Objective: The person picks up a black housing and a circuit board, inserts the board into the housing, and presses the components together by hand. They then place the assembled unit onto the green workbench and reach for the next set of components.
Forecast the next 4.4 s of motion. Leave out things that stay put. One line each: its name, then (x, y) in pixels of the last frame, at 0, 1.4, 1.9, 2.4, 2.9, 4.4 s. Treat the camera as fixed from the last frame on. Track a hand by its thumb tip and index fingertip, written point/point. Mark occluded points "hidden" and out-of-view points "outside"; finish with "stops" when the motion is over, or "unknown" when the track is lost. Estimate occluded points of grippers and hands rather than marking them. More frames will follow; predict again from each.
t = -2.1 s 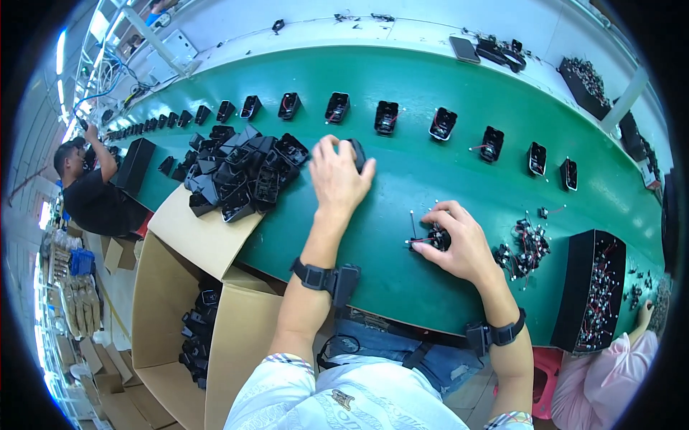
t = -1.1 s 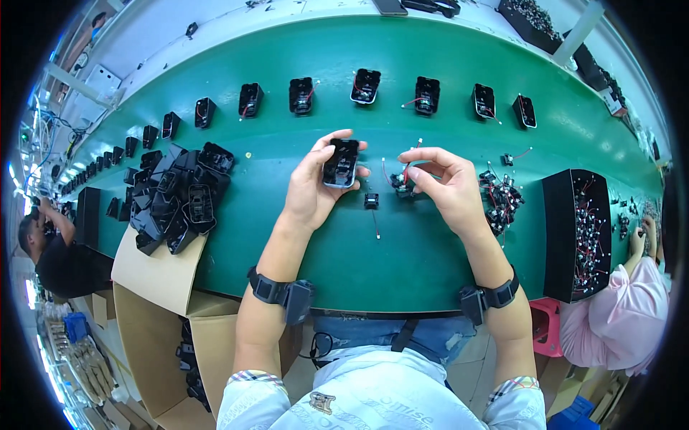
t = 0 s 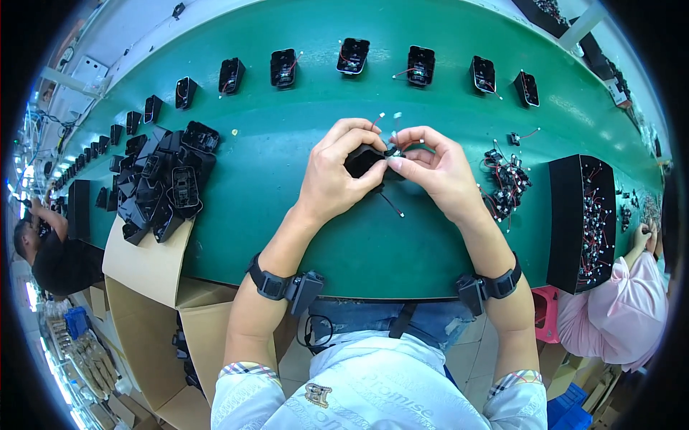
black plastic housing: (366, 162) (353, 147) (374, 161) stops
small circuit board with red wire: (392, 152) (407, 148) (385, 164) (378, 179) (377, 171) (375, 171)
left hand: (381, 163)/(378, 147) (327, 118)/(361, 117) (354, 126)/(377, 129) (358, 127)/(377, 130) stops
right hand: (394, 165)/(393, 136) (413, 149)/(413, 142) (400, 170)/(396, 159) (400, 183)/(393, 180) (394, 177)/(395, 167) (387, 177)/(388, 168)

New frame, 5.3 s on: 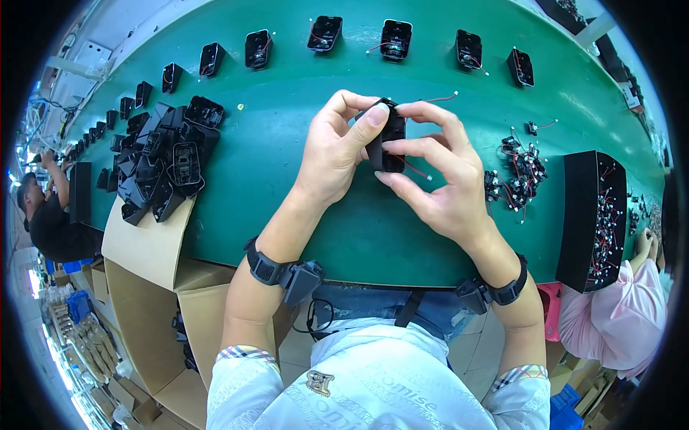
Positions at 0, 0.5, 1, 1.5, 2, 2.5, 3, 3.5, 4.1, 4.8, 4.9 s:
black plastic housing: (388, 138) (392, 133) (394, 141) (391, 135) (395, 147) (403, 150) (399, 135) (392, 138) (533, 58) (541, 72) (540, 73)
left hand: (374, 106)/(375, 105) (374, 100)/(365, 111) (375, 100)/(359, 125) (372, 98)/(354, 126) (379, 107)/(360, 132) (386, 110)/(360, 134) (380, 102)/(371, 116) (377, 104)/(376, 116) (378, 109)/(379, 106) (382, 120)/(378, 113) (383, 122)/(378, 114)
right hand: (392, 174)/(393, 147) (417, 155)/(397, 143) (415, 161)/(396, 150) (411, 146)/(401, 107) (397, 172)/(395, 116) (414, 171)/(398, 114) (404, 168)/(411, 122) (395, 180)/(406, 153) (529, 78)/(540, 66) (538, 91)/(540, 53) (537, 91)/(539, 48)

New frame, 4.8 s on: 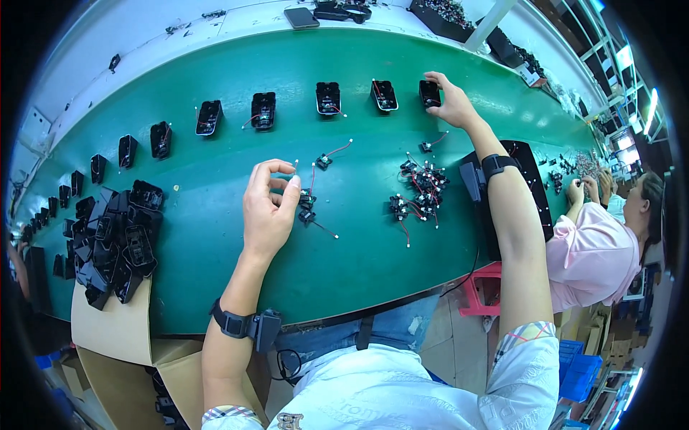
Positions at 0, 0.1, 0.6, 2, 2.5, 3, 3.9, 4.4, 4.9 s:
black plastic housing: (430, 94) (429, 95) (433, 95) (415, 97) stops
black plastic housing: (148, 196) (148, 196) (148, 196) (148, 196) (148, 196) (186, 176) (259, 179) (272, 183) (289, 174)
small circuit board with red wire: (323, 161) (323, 161) (323, 161) (323, 161) (320, 175) (337, 185) (351, 196) (342, 194) (339, 179)
left hand: (296, 179)/(292, 174) (297, 180)/(292, 175) (299, 182)/(294, 176) (288, 182)/(282, 171) (195, 170)/(174, 160) (230, 180)/(211, 167) (270, 181)/(258, 162) (284, 175)/(278, 160) (306, 198)/(284, 145)
right hand: (430, 111)/(427, 77) (429, 112)/(426, 72) (434, 112)/(429, 68) (431, 95)/(419, 62) (322, 179)/(324, 167) (336, 191)/(341, 179) (350, 184)/(351, 168) (351, 200)/(340, 189) (345, 178)/(339, 171)

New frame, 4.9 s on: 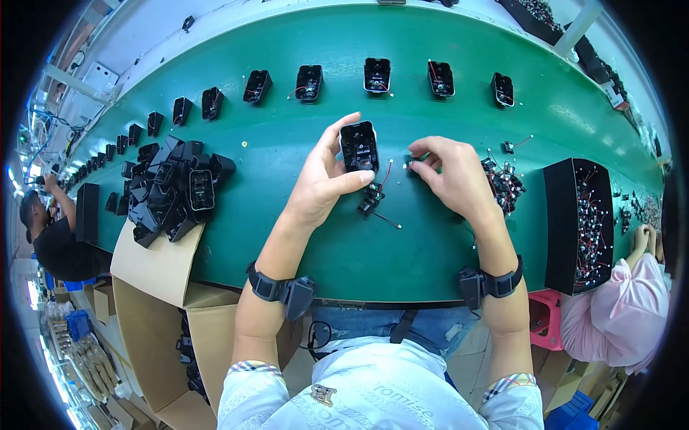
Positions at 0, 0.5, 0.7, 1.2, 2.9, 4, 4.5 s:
black plastic housing: (360, 148) (373, 157) (376, 158) (376, 161) (372, 148) (376, 162) (382, 179)
small circuit board with red wire: (412, 162) (384, 168) (376, 171) (379, 175) hidden hidden hidden
left hand: (373, 176)/(359, 117) (388, 189)/(366, 120) (390, 190)/(367, 119) (387, 192)/(367, 118) (386, 176)/(360, 120) (393, 180)/(370, 127) (412, 210)/(377, 152)
right hand: (419, 163)/(413, 154) (400, 168)/(396, 159) (393, 176)/(389, 168) (393, 178)/(391, 170) (394, 159)/(388, 139) (399, 158)/(384, 139) (415, 164)/(384, 143)

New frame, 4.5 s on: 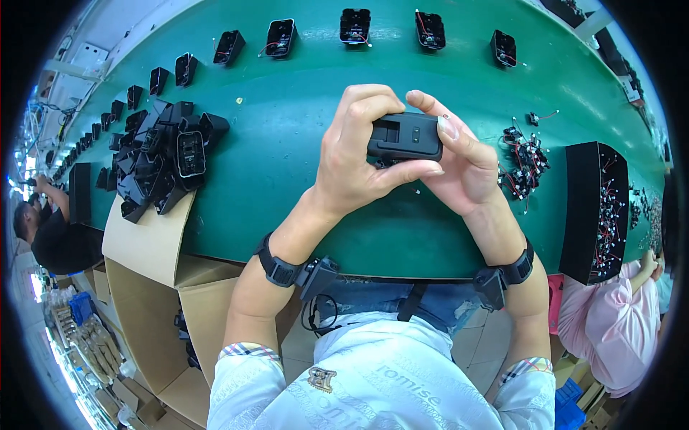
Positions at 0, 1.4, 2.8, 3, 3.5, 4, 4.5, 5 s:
black plastic housing: (406, 137) (457, 77) (550, 68) (541, 65) (537, 64) (525, 54) stops
left hand: (437, 176)/(401, 104) (416, 140)/(392, 70) (381, 118)/(374, 91) (380, 119)/(374, 93) (381, 122)/(374, 96) (383, 113)/(374, 90) (322, 83)/(306, 66) (247, 116)/(218, 110)
right hand: (446, 123)/(407, 96) (453, 119)/(457, 92) (546, 91)/(542, 51) (537, 88)/(531, 46) (539, 86)/(527, 45) (544, 79)/(536, 32) (365, 159)/(364, 128) (379, 163)/(373, 118)

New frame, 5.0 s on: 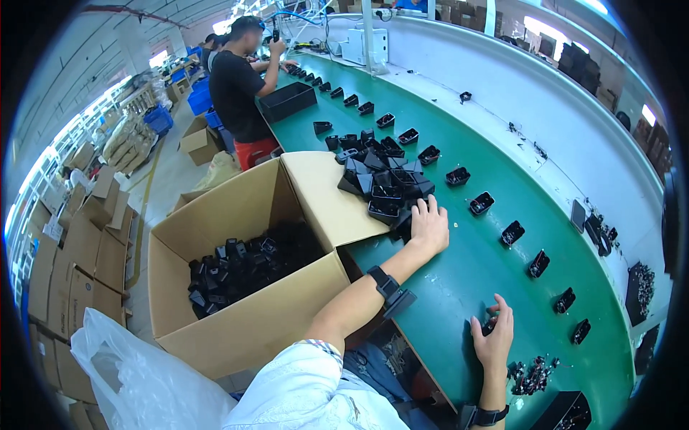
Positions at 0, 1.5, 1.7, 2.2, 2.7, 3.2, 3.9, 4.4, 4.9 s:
black plastic housing: hidden (518, 300) (518, 307) (525, 306) (525, 312) (528, 318) (527, 310) stops
left hand: (444, 233)/(437, 211) (518, 311)/(529, 288) (510, 326)/(532, 290) (514, 324)/(536, 288) (513, 330)/(538, 294) (513, 337)/(541, 301) (522, 333)/(540, 293) stops
right hand: (478, 321)/(498, 299) (530, 320)/(530, 317) (531, 323)/(534, 318) (524, 325)/(532, 320) (523, 324)/(530, 321) (522, 326)/(530, 320) (530, 325)/(520, 324) (536, 323)/(525, 315) (540, 326)/(530, 313)

